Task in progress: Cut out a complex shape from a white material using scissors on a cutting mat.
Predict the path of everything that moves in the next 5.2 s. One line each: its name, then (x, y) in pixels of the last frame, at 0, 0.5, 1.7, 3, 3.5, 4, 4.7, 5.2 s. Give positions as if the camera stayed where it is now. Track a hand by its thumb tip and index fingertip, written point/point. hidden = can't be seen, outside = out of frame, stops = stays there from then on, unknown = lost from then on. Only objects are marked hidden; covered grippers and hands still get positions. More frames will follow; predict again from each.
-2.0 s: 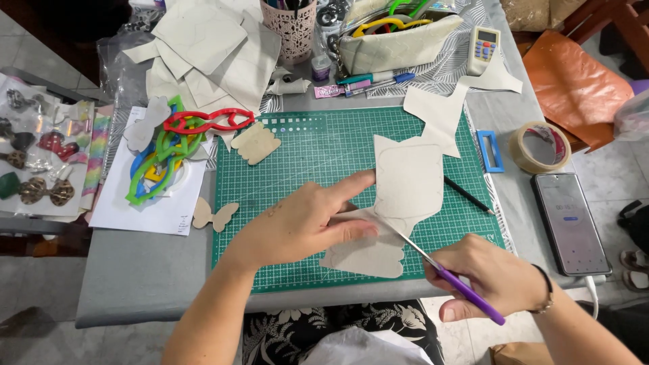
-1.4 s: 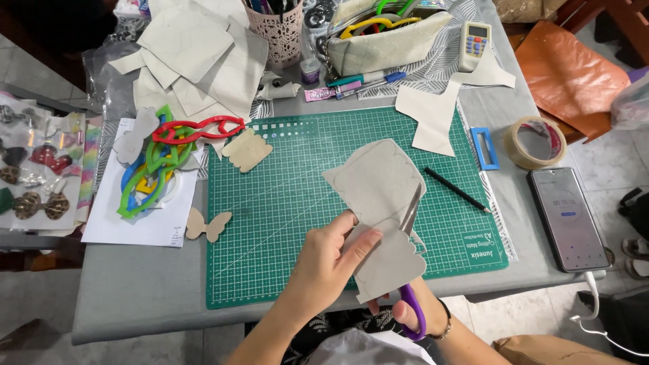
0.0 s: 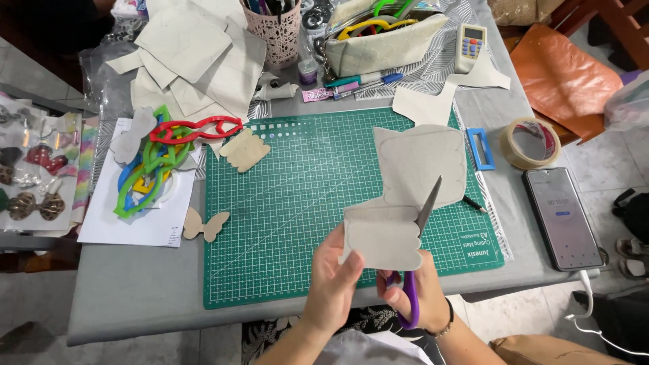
purple-handled scissors: (410, 278) (403, 263) (407, 267) (405, 267) (410, 271) (409, 271) (407, 269) (404, 269)
scalloped white and blue leather piece: (382, 239) (373, 235) (357, 228) (339, 215) (341, 217) (343, 220) (352, 223) (358, 235)
larger white and blue leather piece: (420, 166) (415, 174) (412, 189) (410, 211) (411, 217) (398, 210) hidden hidden
left hand: (360, 259)/(377, 222) (377, 225)/(372, 252) (365, 221)/(350, 250) (372, 228)/(367, 217) (375, 235)/(369, 224) (369, 226)/(366, 226) (377, 232)/(371, 235) (376, 227)/(365, 248)
right hand: (389, 293)/(388, 282) (383, 291)/(378, 278) (396, 311)/(402, 297) (397, 307)/(411, 294) (405, 314)/(420, 300) (402, 313)/(420, 301) (397, 311)/(413, 302) (395, 312)/(409, 299)

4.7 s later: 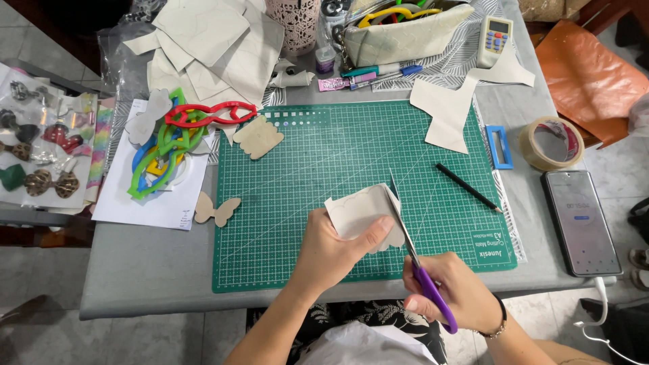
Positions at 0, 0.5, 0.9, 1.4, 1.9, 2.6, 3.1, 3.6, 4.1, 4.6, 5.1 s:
purple-handled scissors: (417, 265) (415, 264) (415, 264) (418, 261) (417, 261) (405, 246) (408, 246) (409, 250) (412, 258) (415, 256) (420, 266)
scalloped white and blue leather piece: (364, 215) (369, 227) (371, 228) (383, 234) (380, 235) (378, 208) (381, 215) (376, 216) (370, 215) stops
left hand: (389, 225)/(383, 229) (389, 221)/(376, 241) (390, 221)/(380, 241) (403, 226)/(390, 247) (401, 225)/(382, 251) (386, 216)/(382, 236) (401, 223)/(397, 231) (399, 225)/(389, 228) (389, 227)/(383, 223) (390, 228)/(376, 244) (389, 229)/(352, 247)
right hand: (405, 306)/(421, 298) (404, 307)/(417, 294) (401, 300)/(418, 298) (404, 299)/(408, 286) (403, 297)/(414, 288) (380, 285)/(388, 276) (388, 286)/(386, 271) (389, 287)/(391, 279) (395, 299)/(401, 287) (406, 300)/(400, 283) (412, 314)/(417, 293)

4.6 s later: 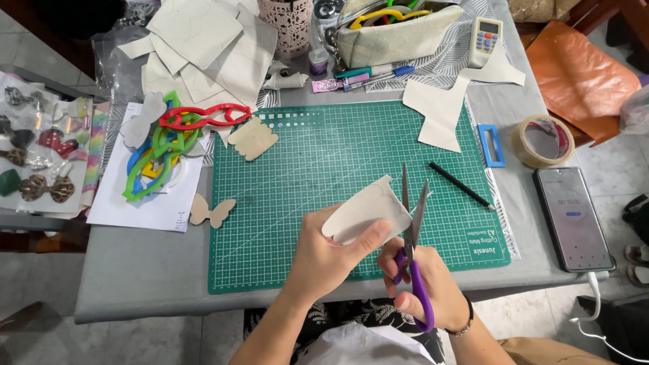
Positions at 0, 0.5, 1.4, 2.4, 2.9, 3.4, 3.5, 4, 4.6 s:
purple-handled scissors: (411, 254) (416, 264) (437, 269) (418, 258) (405, 257) (408, 259) (409, 257) (416, 263) (429, 268)
scalloped white and blue leather piece: (367, 213) (366, 212) (371, 220) (384, 223) (380, 222) (376, 220) (375, 218) (370, 217) (374, 210)
left hand: (386, 227)/(372, 243) (384, 228)/(349, 246) (379, 240)/(336, 250) (397, 234)/(391, 233) (395, 234)/(387, 243) (388, 231)/(377, 245) (387, 230)/(385, 238) (379, 225)/(381, 222) (376, 222)/(368, 237)
right hand: (402, 298)/(397, 282) (408, 311)/(413, 291) (438, 321)/(449, 294) (425, 311)/(400, 286) (398, 307)/(366, 269) (403, 306)/(395, 288) (402, 304)/(398, 287) (406, 308)/(410, 292) (425, 318)/(433, 297)

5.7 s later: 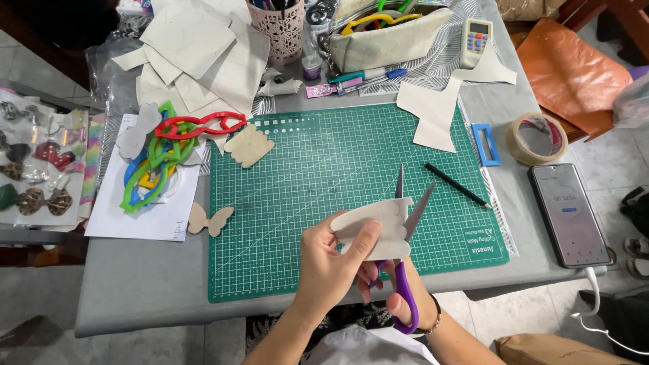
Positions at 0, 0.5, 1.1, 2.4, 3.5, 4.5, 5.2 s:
purple-handled scissors: (399, 262) (405, 261) (423, 265) (402, 269) (404, 265) (430, 263) (454, 238)
scalloped white and blue leather piece: (375, 228) (370, 229) (365, 233) (379, 248) (369, 247) (365, 244) (358, 236)
left hand: (378, 228)/(380, 229) (372, 226)/(372, 230) (370, 231)/(357, 248) (382, 232)/(381, 232) (375, 230)/(372, 231) (377, 230)/(373, 232) (373, 228)/(367, 231)
right hand: (392, 304)/(372, 279) (398, 304)/(396, 288) (418, 312)/(428, 292) (399, 308)/(366, 285) (397, 305)/(399, 291) (425, 309)/(443, 289) (457, 285)/(473, 271)

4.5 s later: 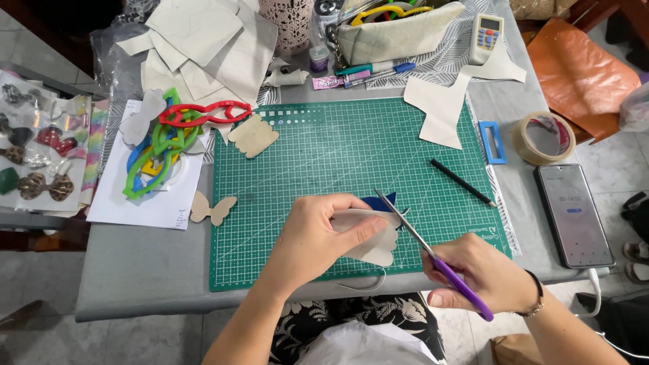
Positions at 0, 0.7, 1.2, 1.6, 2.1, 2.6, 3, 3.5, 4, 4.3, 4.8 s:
purple-handled scissors: (434, 259) (458, 234) (470, 232) (479, 231) (477, 235) (433, 238) (436, 215) (401, 272) (393, 268) stops
scalloped white and blue leather piece: (369, 237) (362, 229) (354, 120) (351, 142) stops
larger white and blue leather piece: (379, 204) (379, 204) (379, 204) (379, 204) (380, 235) (377, 231) (377, 237) (360, 203) (351, 206) (346, 209) (347, 211)
left hand: (382, 223)/(378, 225) (378, 221)/(371, 225) (357, 110)/(355, 101) (373, 260)/(380, 197) (363, 262)/(364, 253) (361, 232)/(361, 220) (386, 253)/(381, 253) (372, 220)/(350, 215) (371, 223)/(365, 223) stops
right hand: (428, 304)/(446, 285) (460, 281)/(476, 268) (445, 257)/(454, 264) (450, 252)/(457, 259) (449, 256)/(455, 259) (399, 258)/(402, 258) (402, 234)/(402, 230) (391, 311)/(391, 297) (378, 305)/(386, 292) (377, 306)/(388, 296) (375, 305)/(390, 300)

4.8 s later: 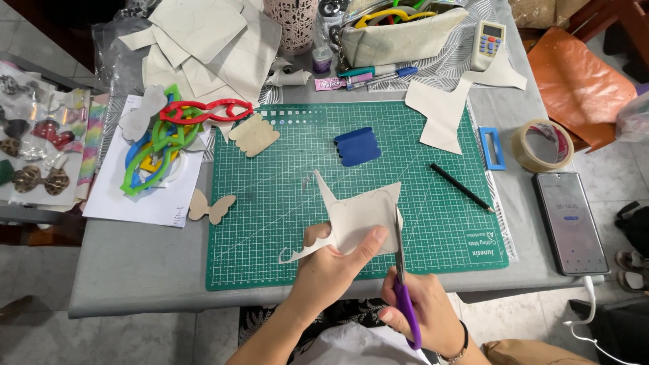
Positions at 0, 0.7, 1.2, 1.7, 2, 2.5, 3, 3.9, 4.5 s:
purple-handled scissors: (401, 279) (404, 274) (409, 269) (411, 267) (410, 266) (413, 262) (418, 263) (415, 270) (416, 265)
larger white and blue leather piece: (363, 221) (370, 230) (377, 234) (381, 236) (381, 235) (384, 239) (378, 234) (376, 210) (381, 222)
left hand: (381, 234)/(372, 234) (387, 245)/(372, 247) (393, 241)/(384, 245) (397, 245)/(385, 253) (394, 245)/(388, 254) (395, 249)/(387, 254) (392, 247)/(383, 255) (395, 229)/(396, 244) (400, 241)/(397, 249)
right hand: (381, 313)/(394, 308) (383, 308)/(399, 303) (388, 306)/(395, 295) (389, 300)/(397, 293) (390, 300)/(397, 291) (398, 300)/(399, 292) (403, 303)/(410, 295) (405, 313)/(397, 296) (403, 310)/(387, 289)

